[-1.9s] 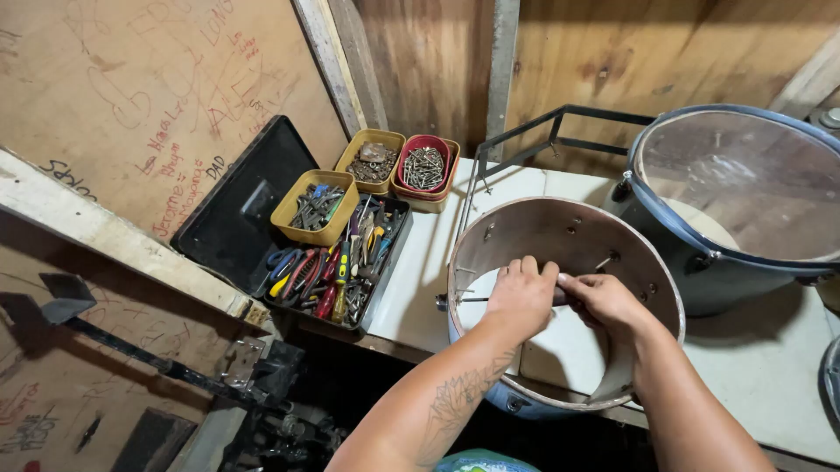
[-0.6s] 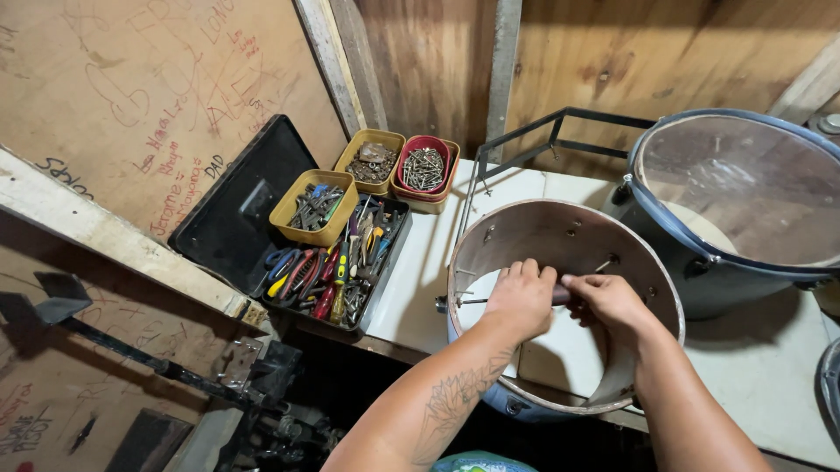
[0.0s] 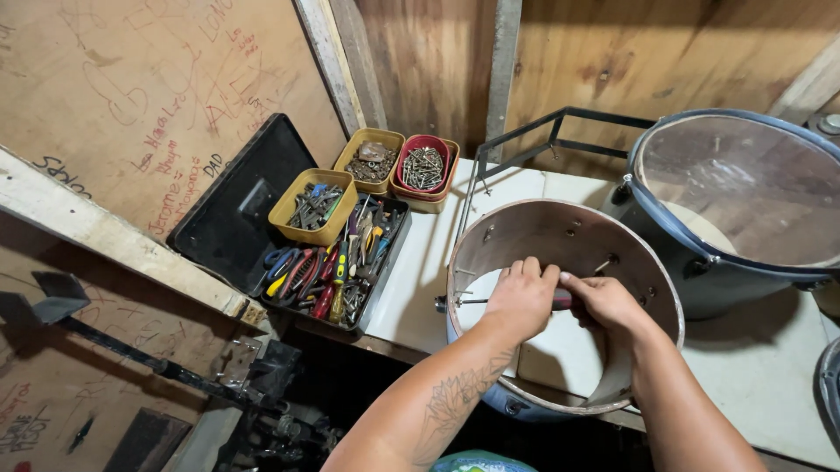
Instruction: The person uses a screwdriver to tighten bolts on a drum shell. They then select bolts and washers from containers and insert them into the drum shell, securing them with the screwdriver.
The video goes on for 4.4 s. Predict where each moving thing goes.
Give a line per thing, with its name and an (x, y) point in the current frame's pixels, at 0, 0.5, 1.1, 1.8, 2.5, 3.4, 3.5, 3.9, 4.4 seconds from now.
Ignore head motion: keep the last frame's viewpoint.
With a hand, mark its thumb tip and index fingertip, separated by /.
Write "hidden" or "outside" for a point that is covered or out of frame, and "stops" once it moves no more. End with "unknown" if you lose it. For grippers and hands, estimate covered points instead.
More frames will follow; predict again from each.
left hand: (550, 290)/(548, 280) (554, 291)/(550, 285) (512, 299)/(506, 305) (490, 302)/(499, 301) (491, 302)/(498, 299) (493, 305)/(500, 302) (493, 304)/(501, 300) (498, 305)/(505, 306) (514, 292)/(513, 298)

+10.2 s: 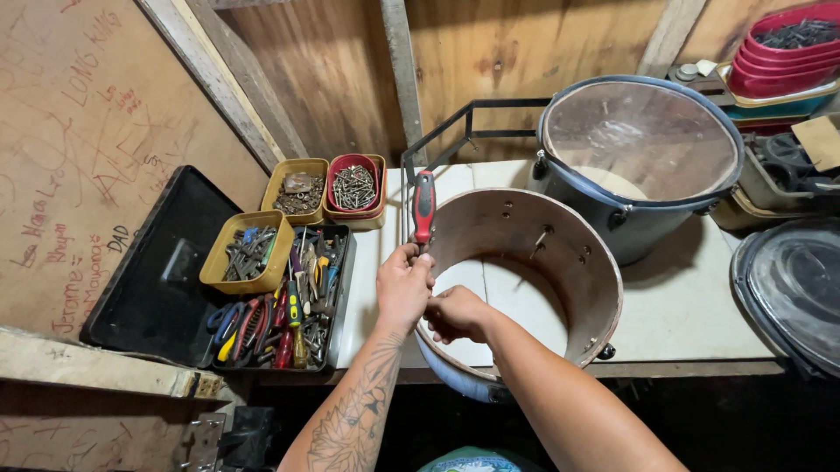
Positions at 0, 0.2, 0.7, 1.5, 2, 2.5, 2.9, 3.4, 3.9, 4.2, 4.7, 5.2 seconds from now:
red and black screwdriver: (421, 239) (421, 240) (420, 238) (420, 238) (420, 238) (417, 238) (412, 238) (408, 238) (335, 272) (384, 312) (375, 291) (375, 291)
open drum shell: (517, 292) (517, 292) (516, 290) (516, 292) (517, 293) (517, 291) (516, 291) (514, 289) (533, 283) stops
short bolt with washers: hidden hidden hidden hidden hidden hidden hidden (460, 297) (460, 289) (459, 258) (442, 239) (451, 259)
left hand: (425, 256)/(426, 253) (428, 257)/(429, 253) (424, 257)/(426, 252) (424, 255)/(426, 251) (422, 256)/(425, 252) (422, 256)/(423, 253) (417, 256)/(420, 252) (415, 253)/(414, 249) (348, 287)/(344, 285) (382, 321)/(387, 317) (364, 233)/(363, 218) (357, 186)/(362, 172)
right hand: (420, 307)/(427, 320) (418, 308)/(424, 316) (421, 311)/(421, 307) (418, 302)/(422, 319) (421, 310)/(420, 312) (422, 309)/(422, 310) (420, 310)/(413, 309) (465, 294)/(456, 292) (468, 288)/(461, 283) (468, 257)/(459, 250) (450, 238)/(446, 234) (461, 257)/(455, 254)

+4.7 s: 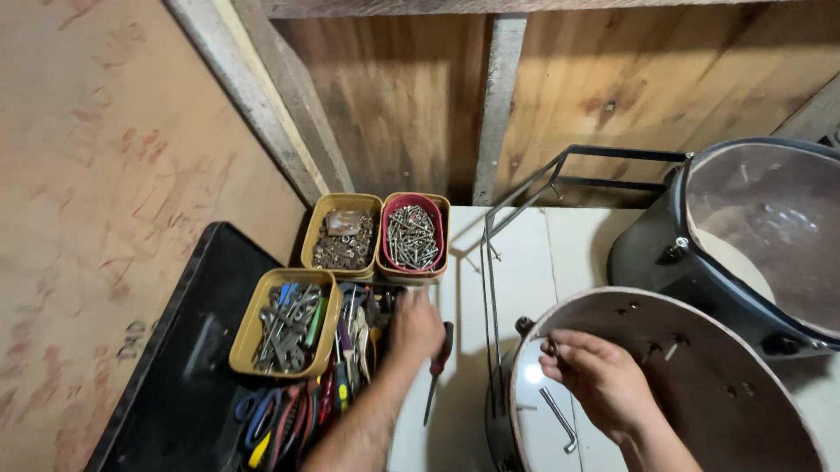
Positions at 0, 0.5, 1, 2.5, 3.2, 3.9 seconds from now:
short bolt with washers: (549, 346) (551, 366) (549, 368) (545, 374) stops
left hand: (430, 304)/(427, 282) (423, 245)/(427, 223) (419, 242)/(413, 241) (425, 240)/(427, 214) (434, 254)/(435, 238) (427, 239)/(424, 217)
right hand: (562, 350)/(551, 337) (567, 368)/(554, 357) (563, 370)/(551, 358) (559, 375)/(548, 364) stops

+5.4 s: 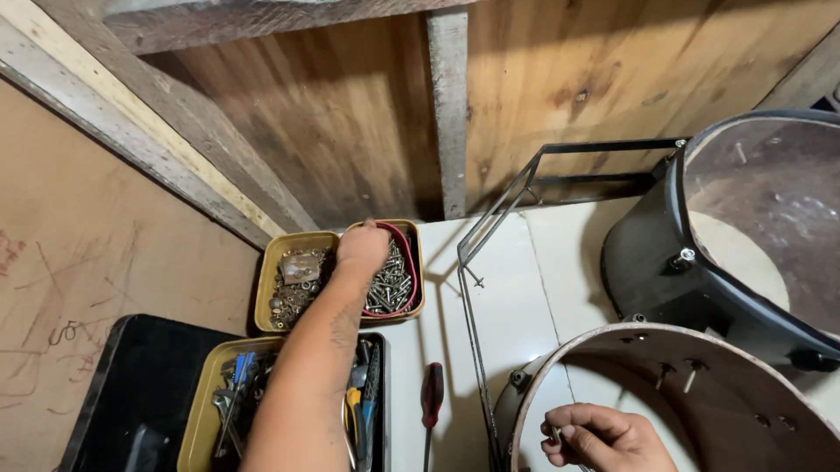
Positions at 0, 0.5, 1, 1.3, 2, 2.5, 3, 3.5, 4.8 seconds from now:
left hand: (374, 238)/(377, 240) (375, 241)/(379, 246) (359, 241)/(367, 236) (373, 244)/(376, 247) (377, 240)/(379, 242) (349, 243)/(361, 231) (387, 245)/(367, 242) (389, 245)/(373, 243) (387, 243)/(374, 241)
right hand: (567, 432)/(553, 423) (564, 432)/(550, 423) (563, 434)/(549, 424) (564, 433)/(548, 423) (562, 435)/(548, 427) (562, 432)/(547, 425) (564, 431)/(548, 422) (563, 431)/(547, 421) (570, 412)/(562, 395)

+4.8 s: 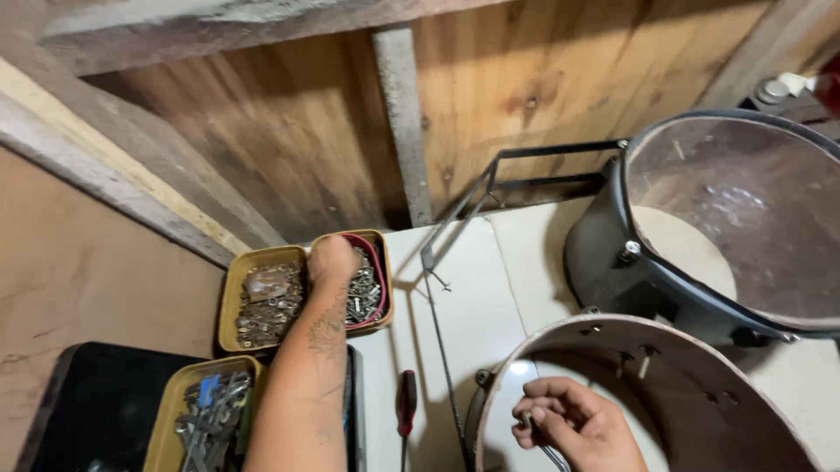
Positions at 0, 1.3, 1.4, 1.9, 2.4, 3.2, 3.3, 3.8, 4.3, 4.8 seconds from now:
short bolt with washers: (525, 420) (534, 405) (533, 404) (535, 403) (526, 404) (525, 399) (529, 401) (532, 391) (537, 394) (536, 399)
silver bolt: hidden hidden hidden hidden (452, 395) (509, 410) (514, 416) (514, 399) (516, 394) (514, 390)
left hand: (355, 256)/(343, 254) (350, 258)/(345, 257) (347, 258)/(344, 257) (343, 246)/(353, 261) (454, 379)/(450, 372) (518, 414)/(519, 398) (526, 423)/(532, 406) (528, 405)/(527, 390) (532, 396)/(533, 383) (527, 392)/(531, 381)
right hand: (537, 411)/(529, 395) (544, 403)/(537, 392) (543, 402)/(537, 392) (545, 401)/(538, 390) (533, 403)/(527, 397) (528, 400)/(524, 384) (532, 398)/(530, 383) (540, 393)/(537, 382) stops

